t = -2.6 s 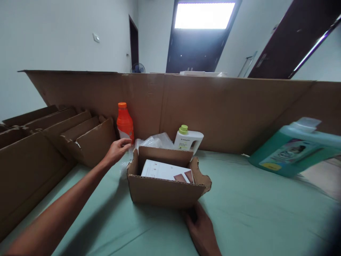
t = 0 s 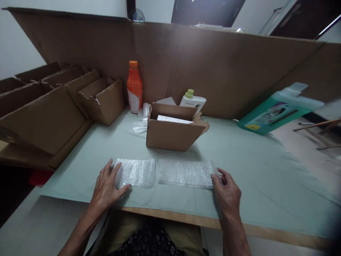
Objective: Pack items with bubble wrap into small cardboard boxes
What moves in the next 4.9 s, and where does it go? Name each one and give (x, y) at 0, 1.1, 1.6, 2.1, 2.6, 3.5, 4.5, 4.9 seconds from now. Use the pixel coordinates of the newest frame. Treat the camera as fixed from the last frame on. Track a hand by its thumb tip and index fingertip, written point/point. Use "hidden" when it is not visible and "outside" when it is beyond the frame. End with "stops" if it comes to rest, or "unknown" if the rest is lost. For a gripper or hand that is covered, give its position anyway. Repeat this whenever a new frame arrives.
bubble wrap strip: (135, 173) (126, 176) (153, 178) (170, 172) (181, 175) (172, 176) (178, 180) (180, 208)
right hand: (213, 174)/(216, 169) (138, 175)/(137, 163) (185, 175)/(184, 163) (194, 167)/(195, 157) (208, 169)/(210, 161) (185, 146)/(186, 136) (196, 175)/(196, 177) (192, 198)/(187, 178)

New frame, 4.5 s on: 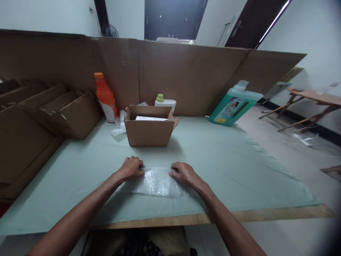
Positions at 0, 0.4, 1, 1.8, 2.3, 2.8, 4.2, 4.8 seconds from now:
bubble wrap strip: (156, 182) (157, 210) (146, 210) (144, 209) (148, 186) stops
left hand: (141, 172)/(141, 170) (138, 170)/(142, 172) (150, 178)/(159, 176) (136, 229)/(141, 213) (135, 201)/(134, 185) (134, 207)/(139, 197) (138, 201)/(141, 197) (139, 204)/(145, 194)
right hand: (172, 173)/(172, 175) (166, 197)/(163, 178) (154, 219)/(150, 213) (163, 215)/(153, 213) (154, 216)/(151, 218) (165, 227)/(165, 211) (153, 216)/(148, 207) (154, 208)/(152, 197)

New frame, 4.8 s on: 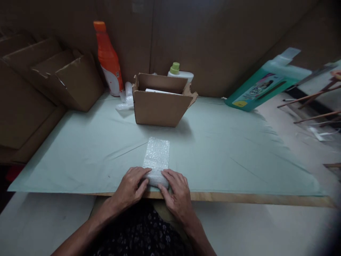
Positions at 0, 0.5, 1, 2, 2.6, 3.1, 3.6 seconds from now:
small cardboard box holding a white carton: (161, 102) (161, 102) (161, 102) (161, 102) (161, 102) (164, 106) (157, 128)
bubble wrap strip: (157, 164) (156, 164) (157, 165) (150, 176) (167, 169) (177, 169) (235, 162)
left hand: (146, 179)/(152, 171) (147, 183)/(153, 172) (149, 167)/(150, 157) (149, 176)/(147, 169) (149, 136)/(148, 120) (148, 110)/(152, 115) (130, 136)/(133, 135)
right hand: (162, 184)/(160, 174) (163, 183)/(160, 175) (160, 183)/(158, 170) (161, 181)/(162, 168) (171, 171)/(168, 164) (185, 172)/(182, 165) (234, 167)/(233, 159)

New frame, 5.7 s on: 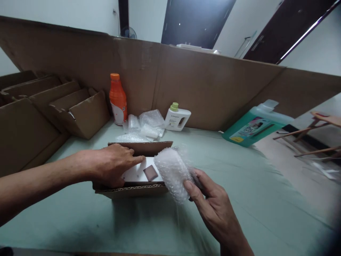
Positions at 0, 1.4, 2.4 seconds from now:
bubble wrap strip: (174, 173) (169, 163) (167, 162)
right hand: (185, 180)/(177, 168) (165, 159)/(163, 160) (164, 189)/(168, 170)

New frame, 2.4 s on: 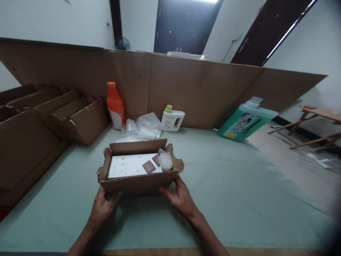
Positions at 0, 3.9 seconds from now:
small cardboard box holding a white carton: (139, 171) (233, 145)
right hand: (164, 185)/(167, 168) (158, 194)/(152, 182)

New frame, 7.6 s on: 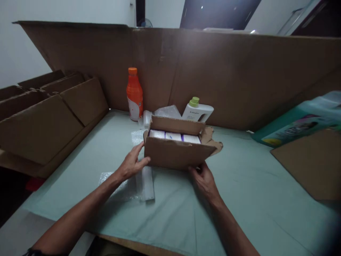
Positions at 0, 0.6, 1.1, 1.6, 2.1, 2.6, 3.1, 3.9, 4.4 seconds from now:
small cardboard box holding purple-white packs: (177, 145) (168, 140) (168, 140) (168, 141) (183, 148) stops
bubble wrap strip: (131, 186) (129, 184) (166, 189) (172, 192) (172, 192) (165, 190) (167, 191) (171, 202) (167, 198)
left hand: (148, 157)/(147, 142) (108, 188)/(109, 178) (121, 184)/(125, 171) (147, 155)/(143, 139) (156, 160)/(155, 149) (157, 201)/(163, 183) (129, 181)/(127, 168) (166, 201)/(163, 188) (150, 189)/(150, 176)
right hand: (188, 165)/(190, 160) (134, 194)/(136, 187) (205, 194)/(204, 195) (185, 160)/(190, 148) (192, 165)/(196, 163) (174, 204)/(169, 188) (213, 205)/(214, 203) (186, 211)/(187, 193) (183, 208)/(179, 199)

